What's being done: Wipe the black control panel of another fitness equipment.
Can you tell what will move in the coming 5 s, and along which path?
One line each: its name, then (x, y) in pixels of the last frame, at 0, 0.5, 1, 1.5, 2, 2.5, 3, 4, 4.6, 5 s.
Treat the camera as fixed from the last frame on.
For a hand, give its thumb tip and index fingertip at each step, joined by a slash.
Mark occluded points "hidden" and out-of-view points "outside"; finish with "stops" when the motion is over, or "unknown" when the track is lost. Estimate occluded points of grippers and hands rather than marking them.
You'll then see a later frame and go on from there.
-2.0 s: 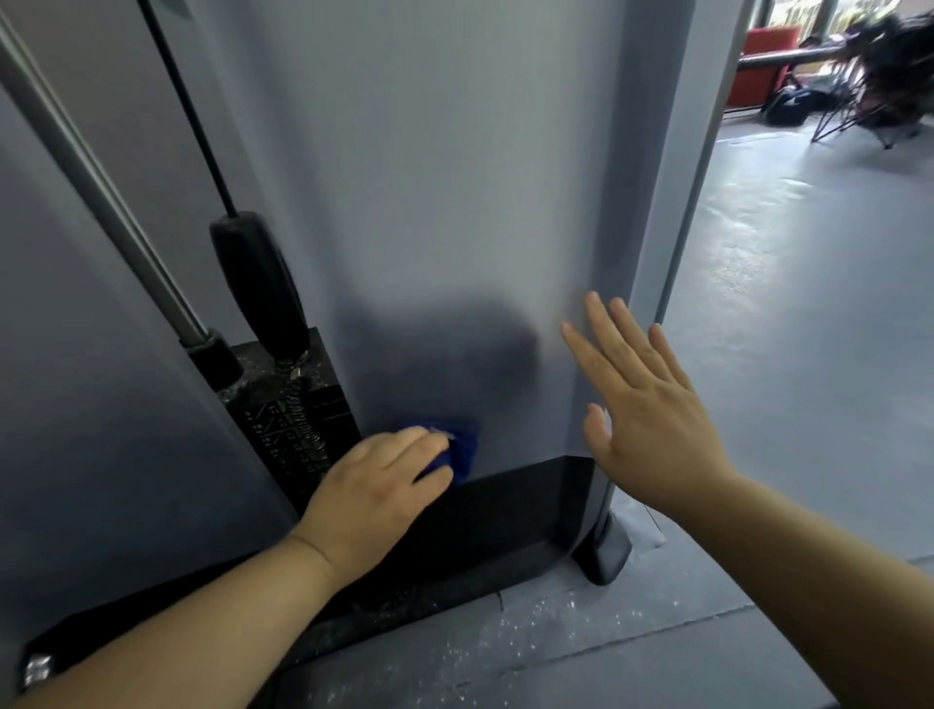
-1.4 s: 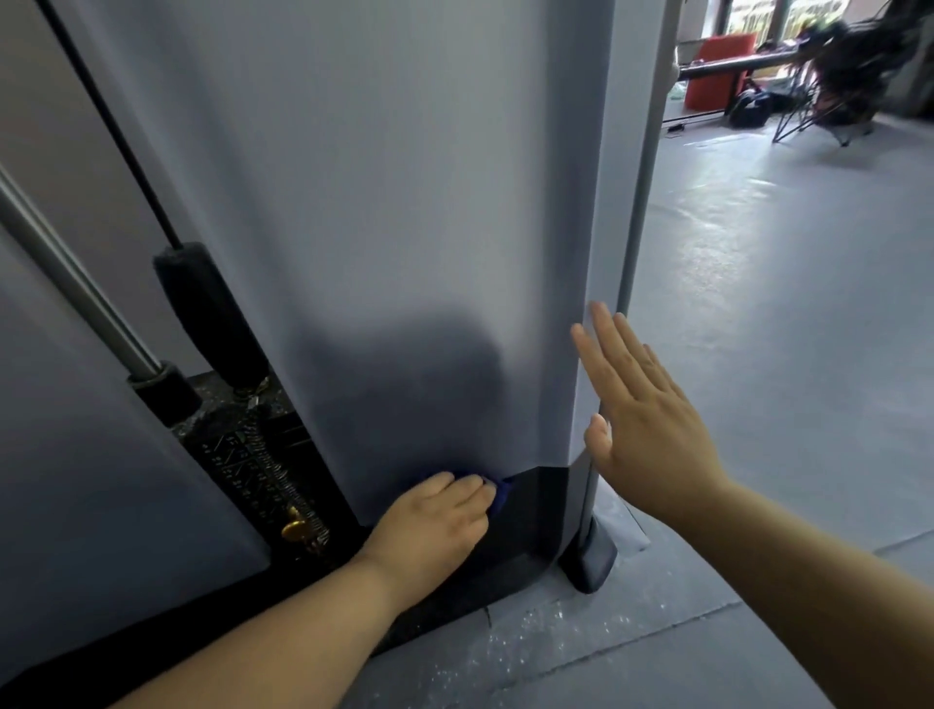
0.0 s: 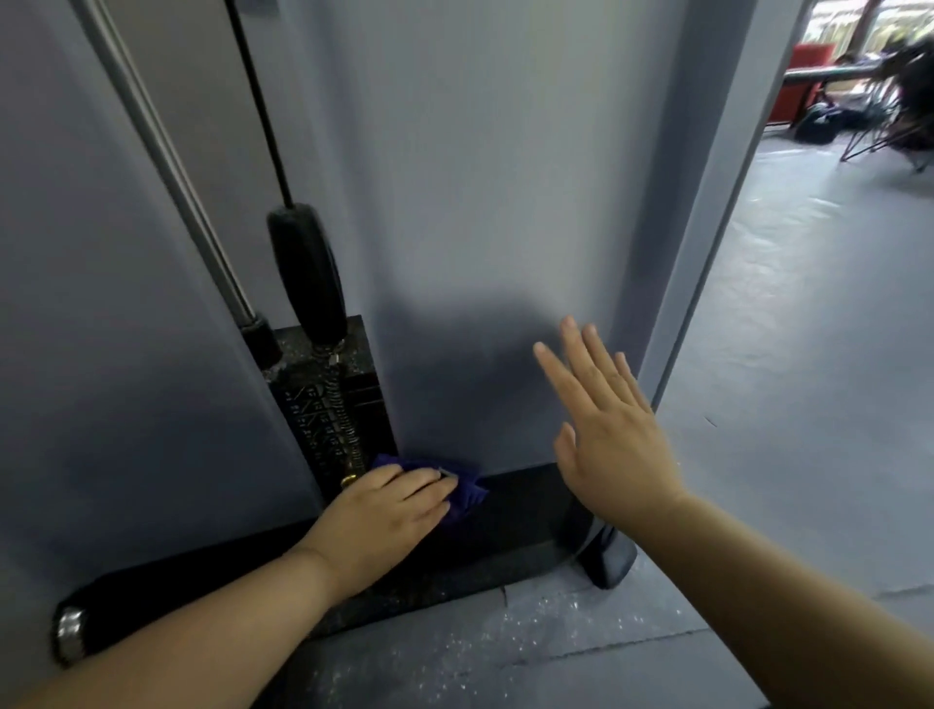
blue cleaning cloth: (455, 487) (493, 408) (539, 430) (594, 488) (558, 507) (552, 537) (530, 526) (474, 541) (438, 492) (435, 543)
left hand: (411, 527)/(441, 516) (439, 452)/(473, 397) (536, 444)/(524, 415) (486, 574)/(485, 544) (425, 600)/(409, 563) (410, 613)/(405, 565) (399, 609)/(402, 571) (398, 617)/(403, 572) (397, 629)/(401, 576) (391, 622)/(401, 571)
right hand: (570, 428)/(546, 338) (543, 444)/(514, 358) (566, 410)/(530, 404) (569, 499)/(584, 464) (547, 519)/(547, 496) (542, 545)/(543, 517) (523, 550)/(518, 516) (485, 572)/(466, 527) (441, 516)/(433, 470) (436, 570)/(412, 539)

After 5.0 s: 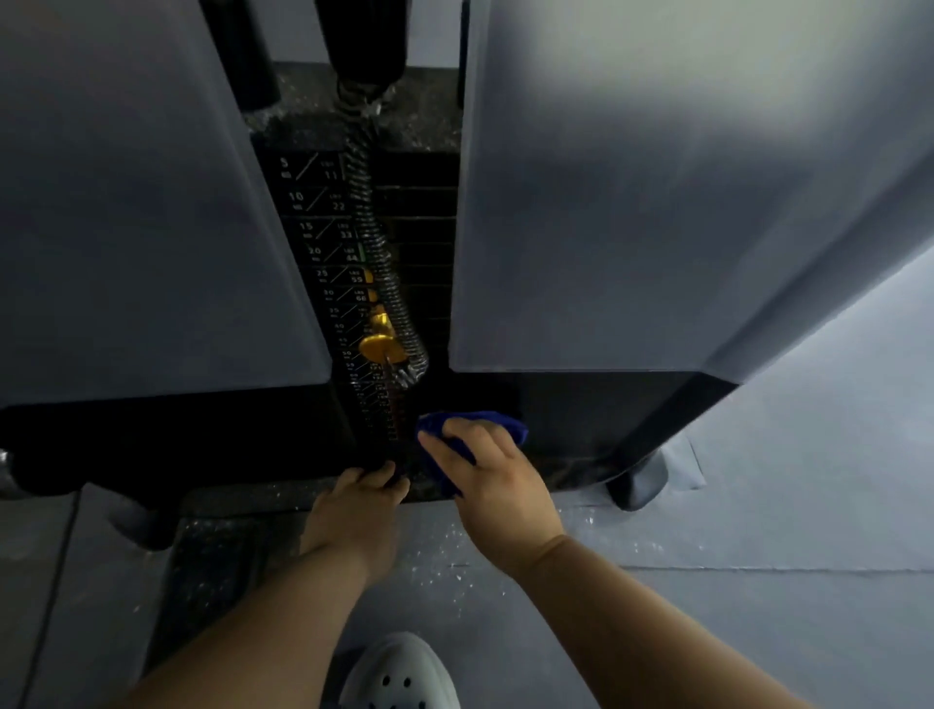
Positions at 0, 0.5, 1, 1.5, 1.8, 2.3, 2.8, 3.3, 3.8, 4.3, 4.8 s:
blue cleaning cloth: (464, 440) (441, 482) (260, 431) (274, 408) (272, 318) (170, 380) (82, 438) (203, 491) (130, 424) (226, 492) (243, 414)
left hand: (393, 511)/(410, 458) (409, 506)/(416, 473) (232, 410)/(309, 378) (231, 434)/(267, 417) (248, 345)/(299, 323) (126, 403)/(180, 377) (83, 477)/(70, 426) (194, 508)/(185, 488) (138, 445)/(109, 425) (223, 514)/(217, 482) (226, 441)/(236, 399)
right hand: (461, 471)/(434, 429) (462, 498)/(437, 435) (261, 507)/(218, 357) (352, 337)/(256, 214) (357, 328)/(270, 215) (264, 350)/(174, 244) (290, 396)/(198, 306) (379, 506)/(301, 439) (414, 525)/(367, 453) (415, 532)/(387, 464) (441, 530)/(422, 455)

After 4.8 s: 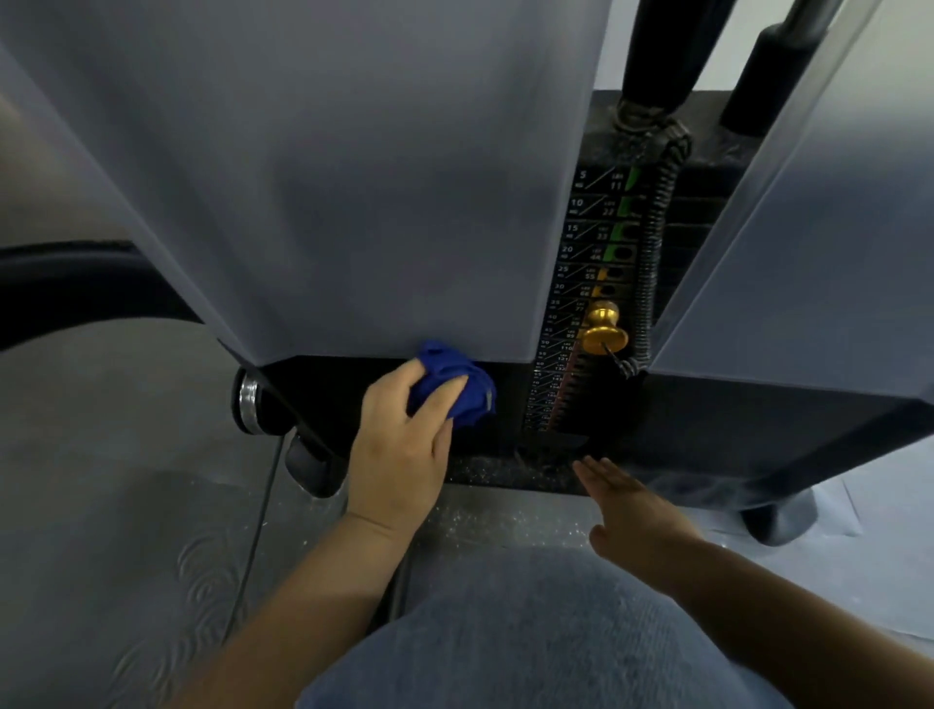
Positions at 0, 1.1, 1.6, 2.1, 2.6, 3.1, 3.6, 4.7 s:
blue cleaning cloth: (454, 384) (524, 428) (398, 462) (515, 489) (523, 489) (575, 471) (514, 483) (594, 477)
left hand: (440, 406)/(448, 372) (498, 454)/(523, 424) (388, 481)/(389, 450) (506, 526)/(506, 484) (525, 541)/(516, 496) (580, 472)/(572, 429) (496, 550)/(518, 504) (498, 513)/(509, 496)
right hand: (592, 521)/(573, 448) (609, 520)/(592, 452) (593, 513)/(576, 449) (596, 517)/(583, 453) (613, 516)/(605, 454) (667, 536)/(652, 470) (670, 533)/(653, 476) (601, 492)/(594, 459)

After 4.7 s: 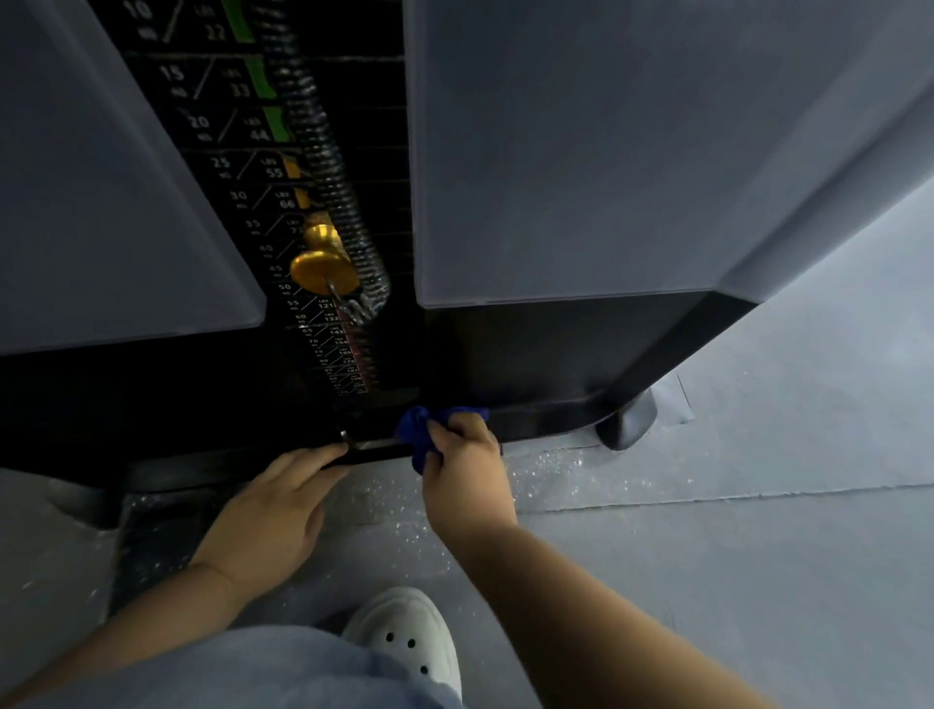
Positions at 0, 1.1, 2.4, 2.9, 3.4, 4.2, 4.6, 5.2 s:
blue cleaning cloth: (429, 433) (380, 446) (233, 478) (588, 468) outside outside outside hidden
left hand: (319, 503)/(341, 474) (369, 510)/(356, 438) (233, 509)/(222, 454) (550, 453)/(588, 421) outside outside outside unknown
right hand: (437, 449)/(430, 411) (396, 445)/(385, 404) (396, 462)/(364, 441) (610, 480)/(594, 426) outside outside outside unknown

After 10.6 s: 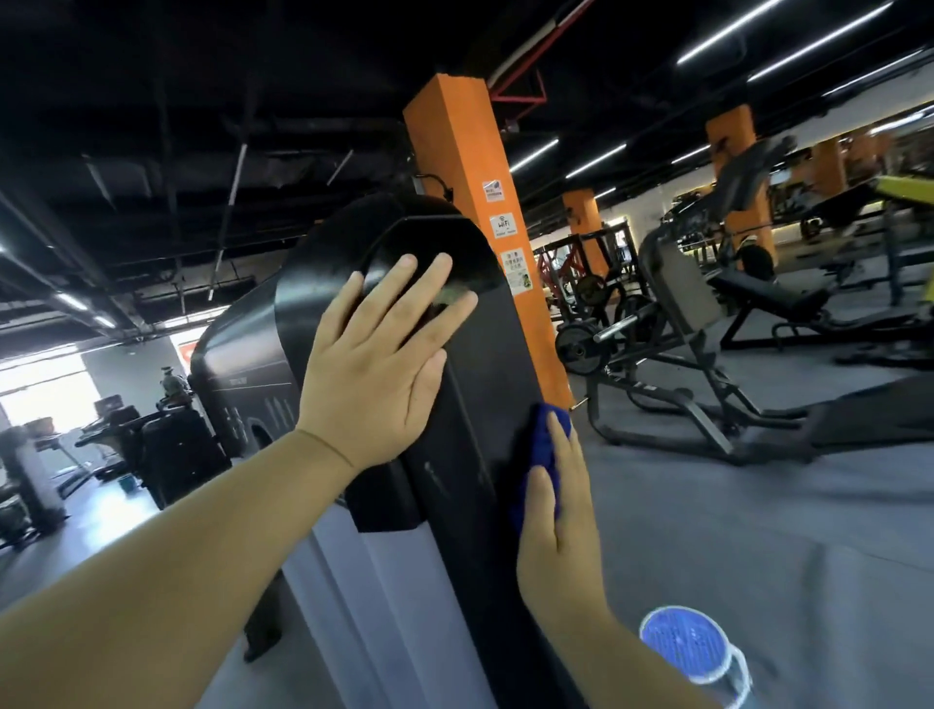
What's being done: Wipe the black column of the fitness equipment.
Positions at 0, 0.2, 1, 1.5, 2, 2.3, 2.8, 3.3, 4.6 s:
blue cleaning cloth: (540, 456) (507, 343) (563, 533) (583, 568) (602, 606) (565, 533) (574, 528) (536, 352) (498, 270)
left hand: (434, 339)/(460, 285) (455, 356)/(478, 308) (451, 360)/(469, 311) (472, 395)/(496, 351) (482, 419)/(515, 382) (494, 445)/(529, 411) (496, 447)/(519, 401) (464, 295)/(450, 235) (450, 266)/(432, 224)
right hand: (532, 464)/(547, 403) (504, 338)/(520, 288) (556, 544)/(570, 480) (570, 577)/(587, 520) (594, 605)/(604, 560) (564, 544)/(583, 492) (568, 537)/(584, 486) (534, 355)/(535, 300) (517, 248)/(485, 219)

